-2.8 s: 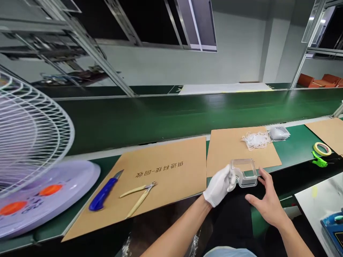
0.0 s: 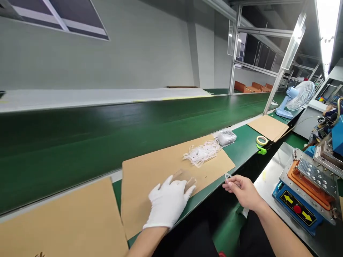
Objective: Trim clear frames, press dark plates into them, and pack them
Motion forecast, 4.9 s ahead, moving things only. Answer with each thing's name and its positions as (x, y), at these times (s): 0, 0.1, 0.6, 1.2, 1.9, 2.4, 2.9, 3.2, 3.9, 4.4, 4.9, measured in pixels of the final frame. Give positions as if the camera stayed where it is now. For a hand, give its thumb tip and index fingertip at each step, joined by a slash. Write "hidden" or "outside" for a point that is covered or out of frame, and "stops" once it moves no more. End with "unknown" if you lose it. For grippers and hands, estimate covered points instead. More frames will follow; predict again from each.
white rubber gasket: (228, 177) (226, 184) (195, 220) (187, 212) (177, 211) (188, 208) (189, 225) (195, 225) (186, 221) (174, 191) (171, 186)
left hand: (191, 183)/(185, 188) (187, 186)/(183, 193) (195, 216)/(196, 226) (179, 209)/(185, 217) (168, 200)/(174, 205) (173, 216)/(179, 221) (193, 214)/(198, 217) (190, 211)/(196, 206) (182, 215)/(189, 210) (159, 192)/(160, 190) (159, 184)/(159, 182)
right hand: (228, 181)/(225, 183) (230, 185)/(228, 188) (194, 210)/(193, 211) (192, 193)/(195, 195) (193, 206)/(196, 201) (199, 195)/(195, 194) (194, 218)/(180, 200) (196, 222)/(185, 194) (198, 217)/(195, 212) (180, 181)/(184, 179) (177, 171)/(182, 168)

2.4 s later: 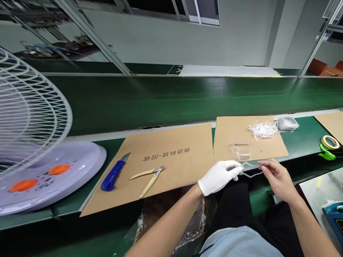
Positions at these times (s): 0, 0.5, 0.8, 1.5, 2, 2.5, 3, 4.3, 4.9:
white rubber gasket: (251, 170) (250, 182) (254, 186) (247, 178) (241, 152) (240, 147) stops
left hand: (242, 169)/(242, 174) (254, 177)/(257, 182) (253, 174)/(256, 172) (247, 173)/(252, 172) (234, 147)/(234, 147) (234, 142)/(234, 141) (232, 142)/(232, 141) (232, 142)/(232, 141) (237, 153)/(238, 147)
right hand: (262, 166)/(257, 163) (254, 181)/(248, 162) (255, 185)/(252, 159) (254, 181)/(252, 175) (247, 147)/(248, 146) (247, 139)/(248, 137) (245, 139)/(247, 138) (246, 143)/(248, 139) (244, 153)/(249, 143)

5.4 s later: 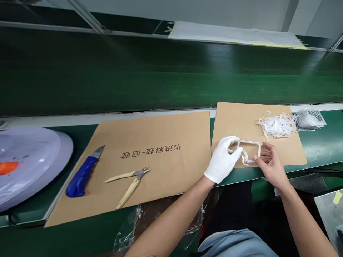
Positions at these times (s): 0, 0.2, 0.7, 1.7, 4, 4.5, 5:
dark plate with silver rim: hidden hidden hidden hidden hidden (304, 238) (275, 252)
bubble wrap sleeve: hidden hidden hidden hidden hidden (299, 232) (274, 248)
left hand: (239, 148)/(240, 141) (239, 146)/(240, 139) (241, 142)/(242, 137) (238, 137)/(240, 141) unknown
right hand: (254, 155)/(262, 144) (258, 151)/(261, 144) (257, 144)/(257, 141) (257, 141)/(258, 137) unknown

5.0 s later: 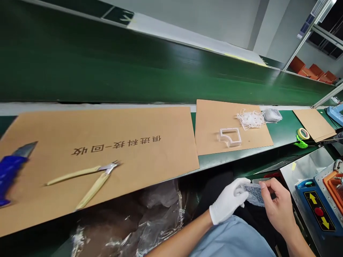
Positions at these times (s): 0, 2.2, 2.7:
dark plate with silver rim: (255, 194) (253, 182) (249, 180)
bubble wrap sleeve: (254, 194) (160, 191) (159, 195)
left hand: (250, 194)/(251, 184) (169, 191)/(167, 193) (121, 216)/(117, 218)
right hand: (262, 185)/(260, 193) (261, 203)/(250, 167) (255, 198)/(247, 166)

